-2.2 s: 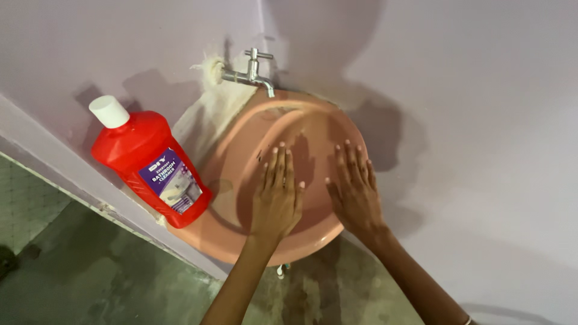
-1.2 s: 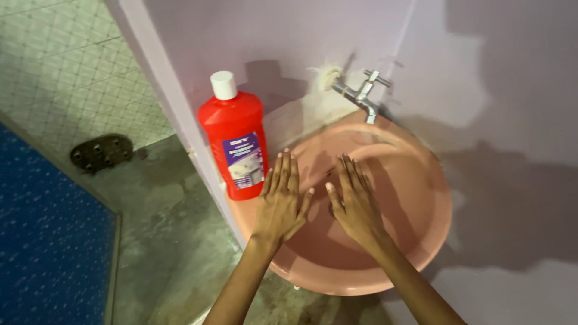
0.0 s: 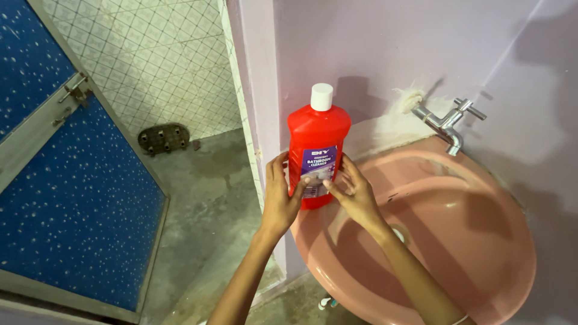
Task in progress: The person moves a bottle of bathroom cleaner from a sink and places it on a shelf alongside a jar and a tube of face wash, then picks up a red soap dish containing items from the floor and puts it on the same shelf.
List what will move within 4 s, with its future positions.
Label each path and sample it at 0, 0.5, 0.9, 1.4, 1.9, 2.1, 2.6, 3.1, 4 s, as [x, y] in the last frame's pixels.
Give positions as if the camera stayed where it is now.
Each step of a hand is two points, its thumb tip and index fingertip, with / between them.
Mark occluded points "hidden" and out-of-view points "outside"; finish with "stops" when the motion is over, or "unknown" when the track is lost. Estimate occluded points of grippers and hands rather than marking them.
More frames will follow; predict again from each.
red bathroom cleaner bottle: [318, 152] [317, 153] [322, 153] [327, 153] [328, 156] [326, 158] [324, 160] [300, 156] [208, 149]
left hand: [308, 178]/[288, 151] [310, 176]/[295, 147] [313, 180]/[299, 151] [317, 179]/[305, 151] [313, 181]/[303, 153] [311, 183]/[301, 155] [307, 185]/[298, 156] [285, 184]/[274, 156] [202, 182]/[190, 151]
right hand: [326, 182]/[340, 151] [326, 177]/[329, 154] [331, 180]/[334, 155] [336, 180]/[336, 157] [336, 183]/[336, 162] [335, 184]/[336, 163] [332, 185]/[333, 168] [311, 182]/[313, 164] [239, 175]/[241, 151]

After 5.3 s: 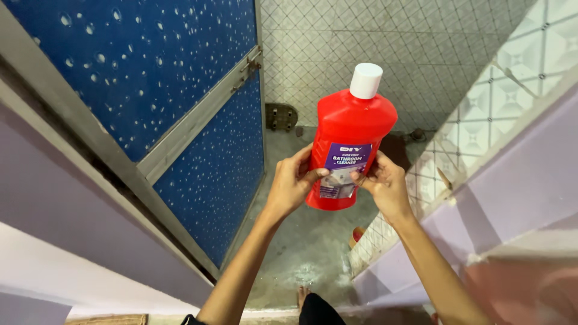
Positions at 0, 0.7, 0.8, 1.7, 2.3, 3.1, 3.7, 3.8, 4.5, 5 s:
red bathroom cleaner bottle: [349, 144] [322, 71] [320, 62] [291, 22] outside outside outside outside outside outside
left hand: [327, 172]/[322, 143] [305, 91]/[302, 74] [302, 78]/[301, 64] [272, 39]/[275, 20] [270, 19]/[274, 2] [314, 5]/outside outside outside outside outside
right hand: [351, 172]/[356, 150] [326, 95]/[330, 78] [323, 85]/[328, 69] [292, 45]/[296, 28] [284, 18]/[287, 5] [330, 11]/outside outside outside outside outside

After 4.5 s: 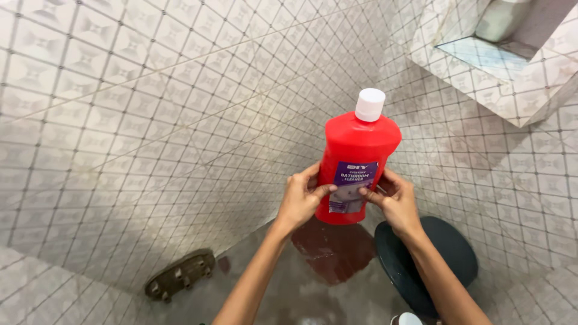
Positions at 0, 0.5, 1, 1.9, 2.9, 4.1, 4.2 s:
red bathroom cleaner bottle: [356, 162] [376, 132] [403, 98] [432, 63] [493, 23] [518, 22] [517, 23]
left hand: [333, 186]/[333, 161] [355, 149]/[354, 128] [384, 111]/[383, 93] [412, 70]/[416, 58] [466, 32]/[475, 20] [495, 29]/[501, 22] [495, 30]/[501, 22]
right hand: [361, 190]/[363, 169] [379, 157]/[382, 139] [404, 120]/[407, 108] [429, 83]/[436, 72] [482, 43]/[495, 33] [509, 38]/[521, 31] [509, 40]/[520, 33]

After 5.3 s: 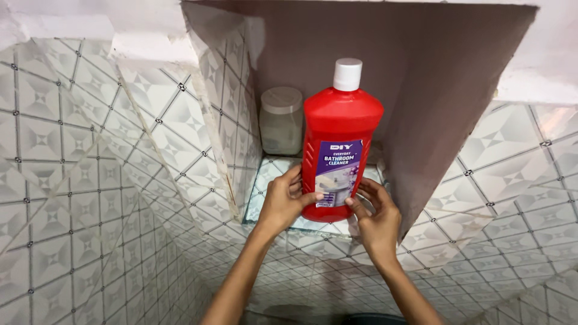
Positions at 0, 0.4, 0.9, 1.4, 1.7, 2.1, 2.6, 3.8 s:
red bathroom cleaner bottle: [338, 149] [339, 146] [339, 140] [340, 133] [338, 126] [334, 120] [338, 116] [331, 106]
left hand: [323, 196]/[315, 165] [329, 193]/[314, 164] [334, 188]/[317, 165] [334, 181]/[320, 158] [329, 167]/[316, 145] [320, 156]/[308, 135] [320, 149]/[309, 133] [310, 141]/[309, 125]
right hand: [349, 201]/[361, 180] [351, 192]/[357, 185] [327, 207]/[353, 172] [327, 193]/[357, 162] [329, 182]/[353, 153] [333, 159]/[352, 136] [336, 156]/[356, 131] [333, 144]/[348, 119]

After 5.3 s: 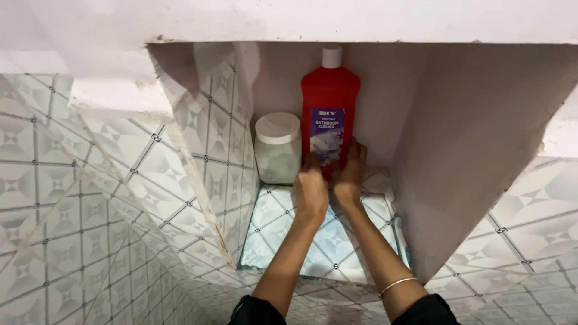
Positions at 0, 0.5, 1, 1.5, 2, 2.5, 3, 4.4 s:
left hand: [318, 175]/[316, 159] [326, 178]/[324, 154] [327, 188]/[327, 167] [330, 185]/[320, 157] [327, 193]/[314, 163] [326, 213]/[312, 181] [334, 251]/[317, 210] outside
right hand: [340, 163]/[349, 137] [344, 168]/[344, 155] [345, 171]/[345, 159] [340, 160]/[358, 138] [334, 176]/[355, 147] [342, 202]/[362, 173] [361, 238]/[375, 201] outside

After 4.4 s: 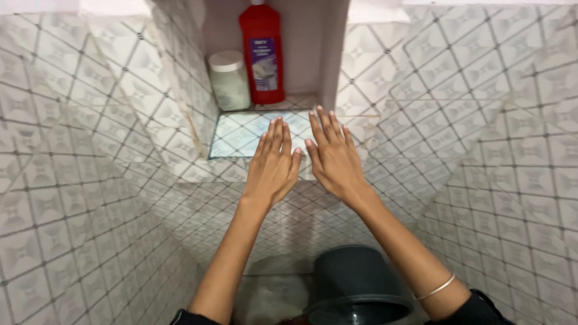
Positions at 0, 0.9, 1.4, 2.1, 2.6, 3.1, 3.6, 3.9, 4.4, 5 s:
left hand: [299, 150]/[284, 124] [456, 213]/[446, 176] [538, 264]/[532, 222] outside outside outside unknown
right hand: [308, 142]/[313, 113] [493, 214]/[511, 179] outside outside outside unknown

